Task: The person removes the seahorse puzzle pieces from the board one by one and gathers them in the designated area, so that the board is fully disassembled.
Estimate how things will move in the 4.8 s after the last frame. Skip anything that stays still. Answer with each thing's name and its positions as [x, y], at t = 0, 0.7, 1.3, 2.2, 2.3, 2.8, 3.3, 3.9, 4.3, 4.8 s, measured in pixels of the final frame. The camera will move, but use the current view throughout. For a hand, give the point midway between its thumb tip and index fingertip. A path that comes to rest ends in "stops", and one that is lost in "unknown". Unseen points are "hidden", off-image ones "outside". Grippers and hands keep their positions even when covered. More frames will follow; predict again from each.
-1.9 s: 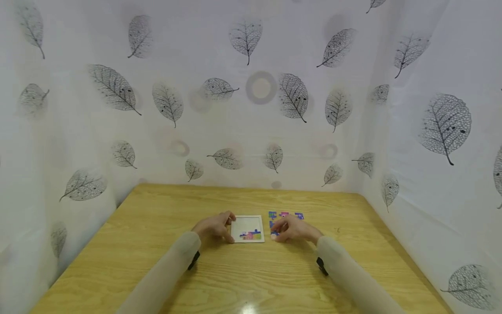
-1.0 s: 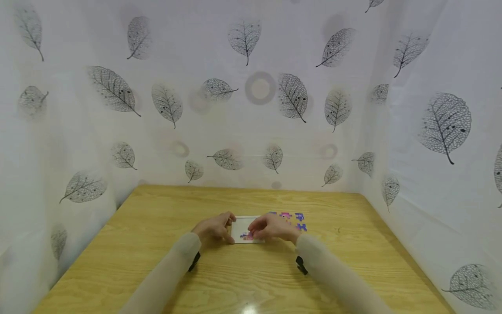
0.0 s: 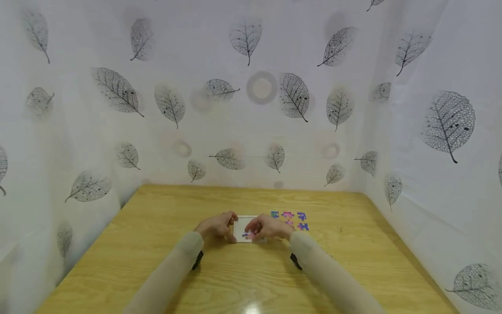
pink and blue puzzle piece: [249, 235] [249, 235] [249, 235] [255, 234] [256, 234] [264, 236] [272, 236] [283, 234] [288, 237] [291, 237]
right hand: [248, 237] [248, 237] [247, 233] [253, 231] [255, 232] [264, 234] [272, 235] [284, 232] [290, 235] [293, 238]

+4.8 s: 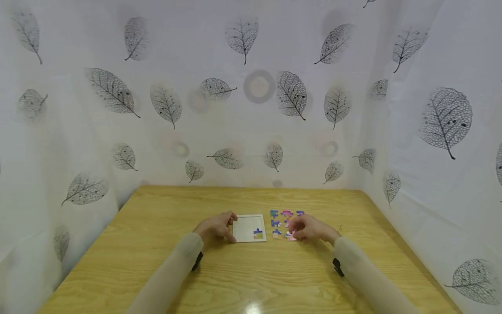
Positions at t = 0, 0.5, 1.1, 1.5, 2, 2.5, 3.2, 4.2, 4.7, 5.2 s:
right hand: [292, 236] [291, 236] [290, 237] [288, 233] [272, 233] [260, 234] [257, 234] [257, 237] [257, 236] [257, 230]

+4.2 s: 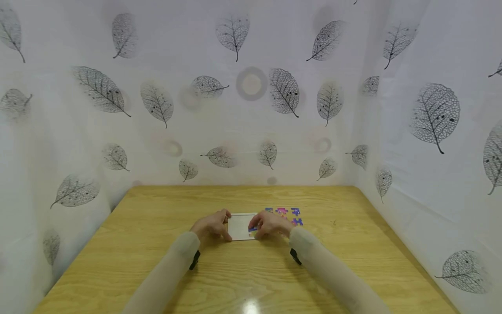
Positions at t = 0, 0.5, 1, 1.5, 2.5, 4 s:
yellow and blue puzzle piece: [253, 232] [253, 231] [254, 229] [262, 227] [294, 222] [300, 230]
right hand: [252, 235] [252, 234] [252, 228] [260, 224] [288, 222] [299, 229]

